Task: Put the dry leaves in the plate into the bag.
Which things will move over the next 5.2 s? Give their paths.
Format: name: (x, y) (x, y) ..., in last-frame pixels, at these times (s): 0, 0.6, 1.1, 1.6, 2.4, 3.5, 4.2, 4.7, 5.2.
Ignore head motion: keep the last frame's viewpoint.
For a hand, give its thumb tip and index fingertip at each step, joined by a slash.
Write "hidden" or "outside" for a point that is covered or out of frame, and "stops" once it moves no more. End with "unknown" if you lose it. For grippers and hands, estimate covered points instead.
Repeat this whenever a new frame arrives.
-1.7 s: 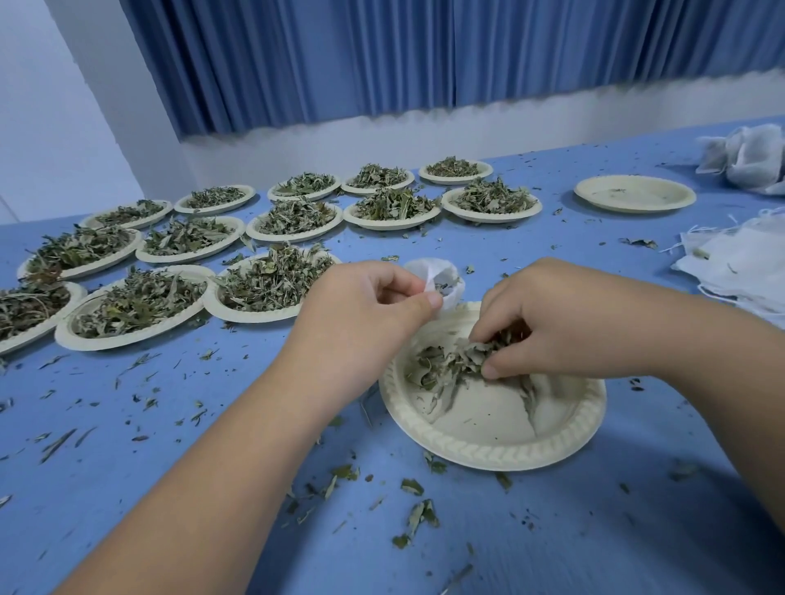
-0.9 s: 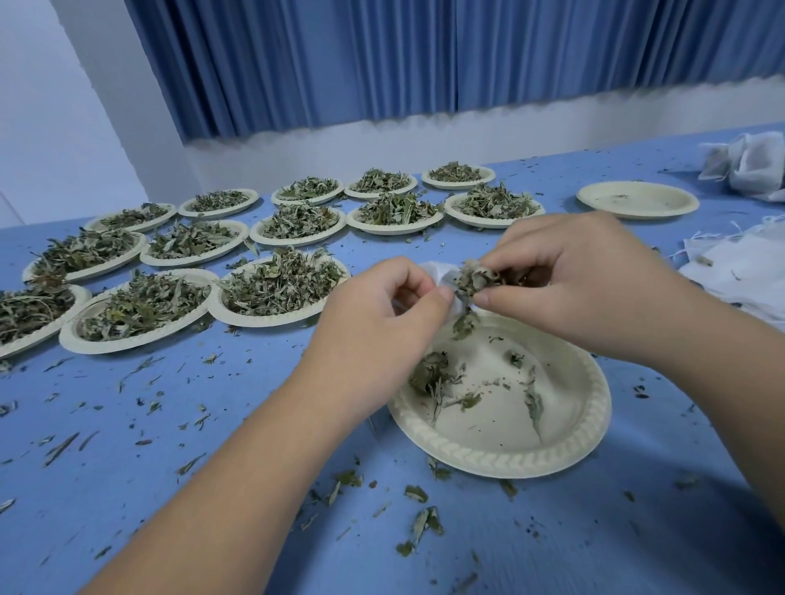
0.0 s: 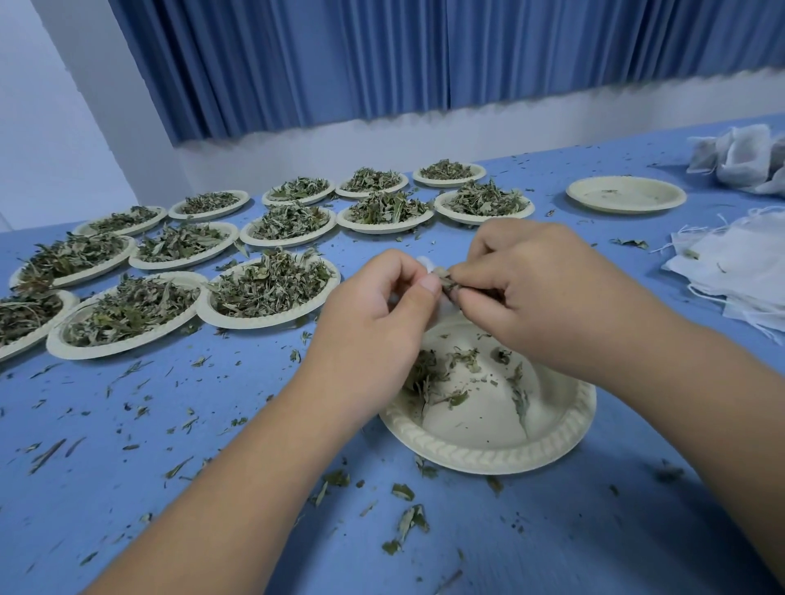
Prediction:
white drawstring bag with leaves: (429, 277) (431, 278) (343, 312) (323, 334) (311, 340) (429, 301) (436, 307) (444, 310) (427, 296)
bunch of dry leaves: (456, 287) (453, 296) (466, 296) (459, 309) (443, 298) (453, 285) (447, 288) (456, 300) (429, 267)
left hand: (440, 274)/(439, 293) (435, 274)/(437, 297) (448, 286)/(446, 313) (444, 280)/(446, 301) (422, 266)/(428, 295) (411, 262)/(417, 288) (424, 268)/(425, 294) (442, 271)/(444, 304) (412, 269)/(413, 286)
right hand: (456, 287)/(475, 314) (455, 301)/(470, 323) (453, 292)/(454, 311) (456, 295)/(457, 313) (458, 306)/(430, 270) (420, 335)/(411, 274) (440, 295)/(439, 295) (437, 294)/(439, 284) (429, 289)/(417, 264)

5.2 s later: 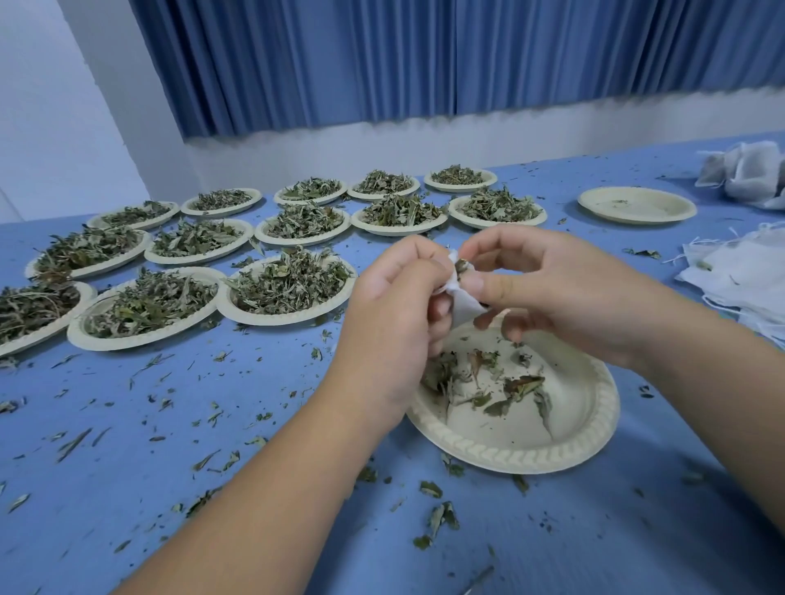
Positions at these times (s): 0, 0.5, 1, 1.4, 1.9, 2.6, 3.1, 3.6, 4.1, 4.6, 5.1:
white drawstring bag with leaves: (461, 298) (455, 292) (459, 296) (471, 296) (457, 290) (451, 288) (452, 288) (452, 295) (456, 300) (446, 293) (443, 289)
bunch of dry leaves: (462, 270) hidden hidden hidden (489, 381) (512, 386) (500, 384) (499, 385) (499, 385) (499, 385) (473, 391)
left hand: (448, 271)/(452, 288) (446, 273)/(452, 300) (434, 262)/(435, 293) (454, 279)/(458, 308) (427, 266)/(431, 294) (426, 270)/(416, 297) (430, 282)/(434, 309) (432, 286)/(438, 311) (458, 299)/(432, 323) (426, 274)/(416, 303) (423, 267)/(418, 296)
right hand: (465, 292)/(447, 266) (449, 290)/(451, 285) (445, 284)/(432, 275) (462, 291)/(445, 286) (512, 283)/(482, 282) (486, 402)/(460, 381) (509, 422)/(453, 372) (476, 338)/(438, 304) (471, 329)/(457, 325) (501, 444)/(438, 343) (459, 414)/(424, 385)

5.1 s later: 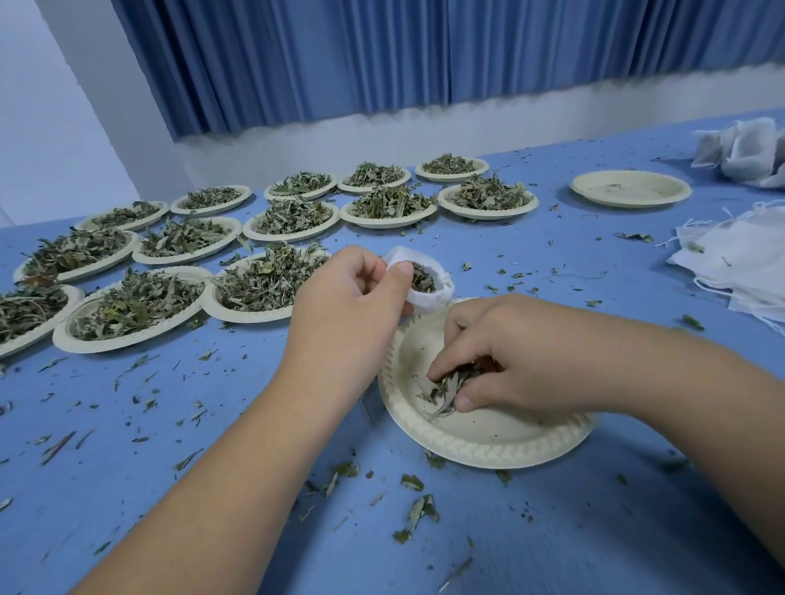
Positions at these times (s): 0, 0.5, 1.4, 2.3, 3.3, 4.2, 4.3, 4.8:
white drawstring bag with leaves: (423, 280) (427, 279) (452, 280) (411, 282) (451, 270) (441, 262) (445, 263) (454, 269)
bunch of dry leaves: (456, 383) (451, 384) (486, 287) (505, 287) (475, 272) (466, 271) (469, 271) (472, 286)
left hand: (402, 258)/(399, 288) (406, 264)/(404, 288) (458, 277)/(452, 294) (486, 304)/(475, 313) (470, 291)/(464, 309) (454, 278)/(453, 281) (458, 278)/(458, 281) (464, 282)/(461, 291)
right hand: (443, 406)/(408, 378) (434, 394)/(417, 383) (494, 291)/(499, 299) (510, 284)/(528, 307) (465, 280)/(471, 281) (464, 282)/(449, 265) (464, 282)/(448, 275) (463, 281)/(455, 277)

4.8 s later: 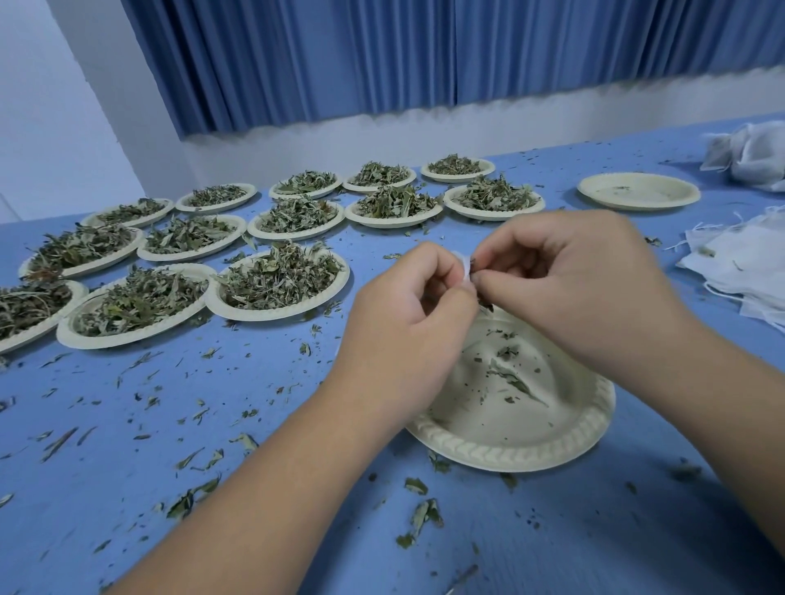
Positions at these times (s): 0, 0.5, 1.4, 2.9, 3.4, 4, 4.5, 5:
white drawstring bag with leaves: (461, 270) (463, 265) (458, 278) (429, 268) (433, 270) (440, 273) (451, 274) (453, 263)
bunch of dry leaves: (480, 287) (476, 280) (464, 286) (421, 261) (424, 264) (433, 268) (447, 272) (474, 276)
left hand: (472, 283)/(469, 292) (466, 282)/(454, 296) (444, 281)/(442, 288) (401, 260)/(398, 277) (404, 265)/(401, 282) (415, 269)/(410, 285) (428, 272)/(423, 291) (459, 281)/(447, 297)
right hand: (470, 282)/(462, 278) (457, 287)/(478, 258) (456, 323)/(445, 261) (483, 404)/(501, 366) (484, 388)/(504, 364) (482, 363)/(456, 380) (502, 293)/(484, 280) (460, 293)/(465, 273)

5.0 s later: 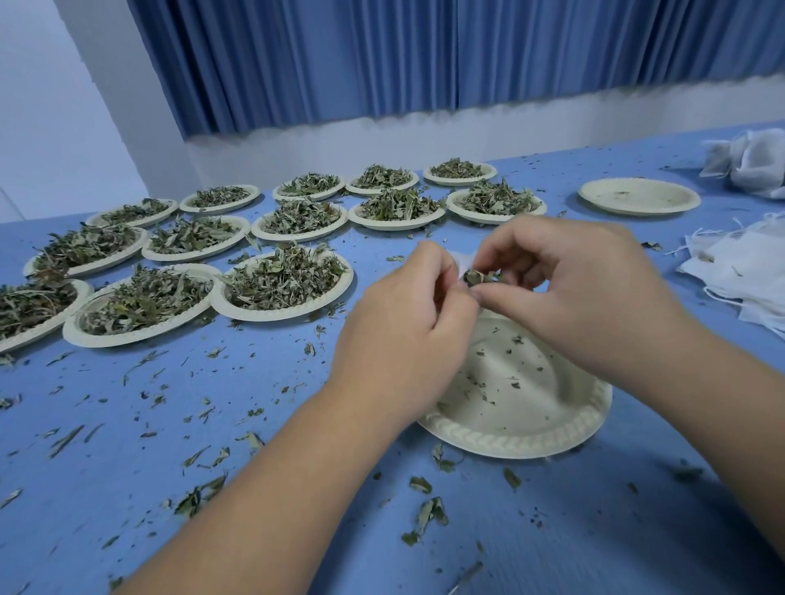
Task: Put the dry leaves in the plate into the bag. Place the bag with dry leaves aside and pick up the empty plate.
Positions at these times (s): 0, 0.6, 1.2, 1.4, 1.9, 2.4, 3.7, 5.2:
white drawstring bag with leaves: (459, 265) (455, 259) (460, 266) (459, 266) (446, 258) (461, 229) outside outside
beige paper plate: (507, 379) (507, 379) (507, 379) (507, 379) (507, 379) (507, 379) (507, 379) (645, 189)
left hand: (464, 283)/(452, 299) (459, 276)/(451, 295) (461, 284)/(451, 301) (460, 283)/(450, 300) (442, 274)/(437, 293) (436, 219)/(438, 240) (746, 194)/(740, 204) (491, 249)/(507, 242)
right hand: (465, 295)/(470, 275) (470, 283)/(466, 266) (460, 282)/(456, 293) (457, 279)/(465, 295) (459, 277)/(441, 267) (465, 258)/(446, 235) outside (700, 199)/(699, 203)

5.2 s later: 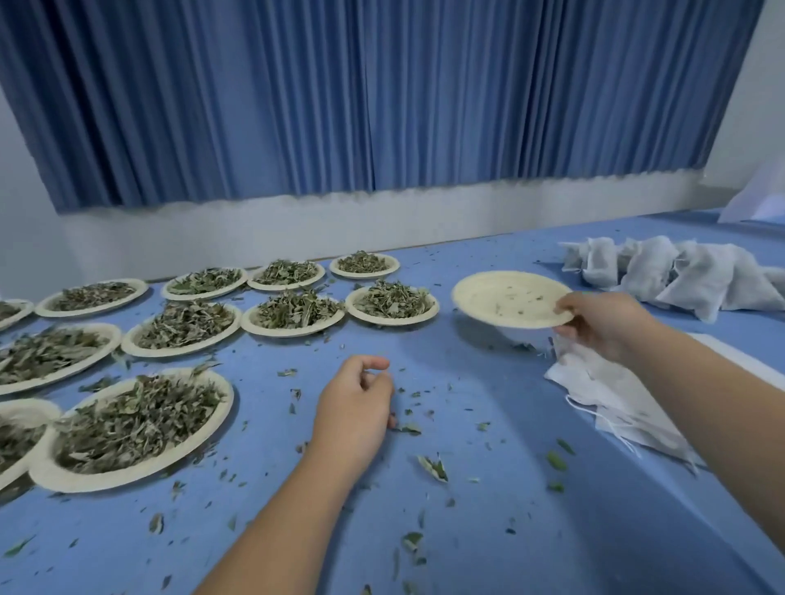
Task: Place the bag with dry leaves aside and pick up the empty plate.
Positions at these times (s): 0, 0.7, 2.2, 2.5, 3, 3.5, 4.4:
flat white drawstring bag: (638, 386) (638, 386) (317, 474) (216, 516) (213, 494) (174, 507) (153, 402)
paper plate heaped with dry leaves: (133, 427) (133, 427) (133, 427) (133, 427) (129, 421) (258, 383) (265, 547)
left hand: (377, 370)/(391, 363) (380, 377)/(395, 366) (159, 504)/(149, 530) (22, 546)/outside outside outside/(11, 570) (69, 407)/(78, 435)
right hand: (555, 309)/(555, 312) (574, 300)/(574, 300) (220, 437)/(209, 461) (247, 425)/(252, 437) (222, 414)/(220, 409) (335, 385)/(339, 389) (344, 469)/(360, 492)

